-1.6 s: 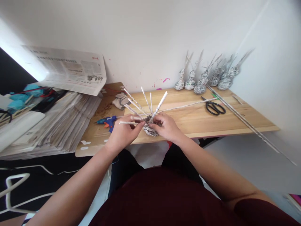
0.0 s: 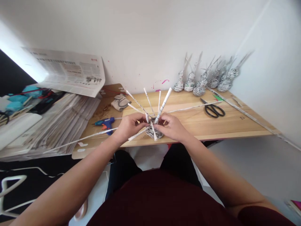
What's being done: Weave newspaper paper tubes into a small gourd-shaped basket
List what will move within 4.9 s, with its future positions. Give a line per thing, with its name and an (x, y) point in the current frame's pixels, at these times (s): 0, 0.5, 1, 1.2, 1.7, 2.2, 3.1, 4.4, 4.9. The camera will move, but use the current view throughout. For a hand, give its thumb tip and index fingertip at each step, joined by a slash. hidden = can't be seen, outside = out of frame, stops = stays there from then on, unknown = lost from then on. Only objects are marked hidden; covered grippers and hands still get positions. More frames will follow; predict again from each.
left hand: (149, 124)/(149, 122) (150, 124)/(148, 123) (148, 124)/(152, 123) (145, 122)/(149, 118) (144, 118)/(148, 121) (145, 117)/(147, 118) (151, 125)/(151, 123) stops
right hand: (153, 126)/(157, 125) (152, 119)/(155, 124) (151, 125)/(151, 121) (152, 123)/(151, 122) (154, 124)/(152, 126) (154, 123)/(150, 122) (153, 123)/(152, 123) stops

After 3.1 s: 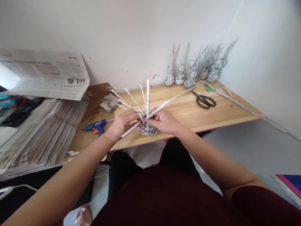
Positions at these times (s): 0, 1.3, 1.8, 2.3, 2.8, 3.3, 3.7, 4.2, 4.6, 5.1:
left hand: (144, 124)/(144, 122) (142, 125)/(144, 121) (143, 124)/(142, 122) (141, 125)/(141, 124) (141, 125)/(142, 124) (142, 127)/(142, 124) (144, 126)/(137, 126) (144, 122)/(141, 122) (144, 120)/(140, 121) (144, 119)/(143, 119)

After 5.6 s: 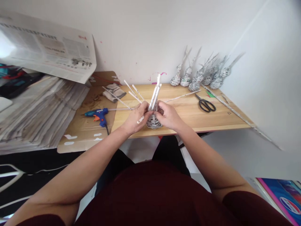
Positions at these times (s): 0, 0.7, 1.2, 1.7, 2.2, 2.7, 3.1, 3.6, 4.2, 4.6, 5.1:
left hand: (151, 112)/(150, 111) (152, 112)/(149, 112) (150, 111)/(148, 112) (148, 112)/(148, 114) (146, 116)/(148, 116) (149, 112)/(146, 114) (149, 110)/(148, 111) (150, 115)/(148, 116) (153, 116)/(149, 119) stops
right hand: (155, 113)/(152, 110) (153, 114)/(150, 108) (152, 114)/(150, 109) (150, 111)/(150, 109) (150, 111)/(151, 110) (152, 110)/(152, 108) (153, 110)/(152, 108) (153, 111)/(154, 109) (154, 108)/(157, 111) stops

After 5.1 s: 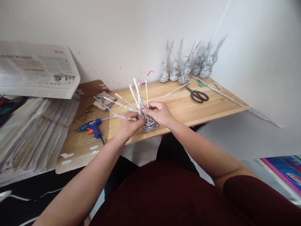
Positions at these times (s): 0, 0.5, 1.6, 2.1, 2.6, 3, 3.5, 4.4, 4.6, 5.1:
unfinished woven newspaper basket with spokes: (149, 122) (147, 120) (132, 123) (135, 125) (138, 124) (137, 124) (137, 124) (133, 119) (120, 106) outside
left hand: (146, 119)/(143, 121) (144, 119)/(143, 118) (128, 124)/(128, 123) (133, 124)/(134, 123) (135, 122)/(133, 118) (125, 125)/(130, 118) (134, 123)/(133, 120) (130, 114)/(128, 117) (110, 100)/(111, 105) outside
right hand: (142, 110)/(145, 113) (149, 126)/(148, 111) (133, 124)/(134, 119) (137, 122)/(137, 120) (139, 118)/(137, 117) (138, 118)/(136, 117) (137, 118)/(134, 117) (137, 136)/(138, 139) (133, 151)/(132, 154) (82, 137)/(96, 133)

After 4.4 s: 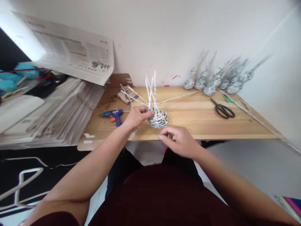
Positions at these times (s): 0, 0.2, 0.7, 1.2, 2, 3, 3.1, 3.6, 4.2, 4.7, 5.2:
unfinished woven newspaper basket with spokes: (159, 118) (154, 103) (77, 72) (99, 99) (151, 120) stops
blue hot glue gun: (114, 115) (114, 115) (114, 114) (149, 122) (175, 124) (169, 113) (169, 113) (170, 119) (173, 100) (163, 99) (164, 99)
left hand: (157, 112)/(152, 115) (149, 95)/(145, 100) (51, 60)/(49, 70) (88, 97)/(89, 103) (150, 119)/(142, 124) (151, 120)/(141, 125) (151, 121)/(141, 125) (150, 120)/(140, 124) (151, 120)/(141, 126) (152, 119)/(148, 119) (152, 118)/(149, 119)
right hand: (162, 136)/(161, 138) (153, 148)/(151, 151) (107, 123)/(117, 122) (148, 129)/(148, 130) (172, 132)/(169, 133) (169, 120)/(177, 123) (169, 120)/(175, 122) (170, 125)/(171, 124) (160, 110)/(163, 107) (152, 108)/(156, 105) (153, 107)/(157, 107)

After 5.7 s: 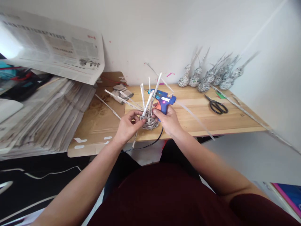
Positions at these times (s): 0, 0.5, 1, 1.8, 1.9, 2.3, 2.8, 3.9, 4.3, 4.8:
unfinished woven newspaper basket with spokes: (150, 120) (149, 118) (154, 121) (155, 121) (154, 121) (154, 121) (155, 122) stops
blue hot glue gun: (163, 99) (176, 101) (177, 109) (181, 105) (181, 105) (181, 106) (177, 108) (172, 103) stops
left hand: (146, 120)/(143, 116) (143, 119)/(142, 116) (152, 123)/(154, 120) (150, 119)/(146, 117) (149, 119)/(146, 118) (148, 122)/(149, 117) (149, 121)/(150, 119) (148, 121)/(150, 121) (147, 122)/(150, 122) (149, 120)/(151, 117)
right hand: (152, 108)/(155, 106) (163, 108)/(164, 106) (162, 114)/(162, 115) (168, 109)/(165, 110) (168, 109)/(166, 110) (167, 111)/(164, 112) (161, 113)/(160, 113) (157, 109)/(158, 112) stops

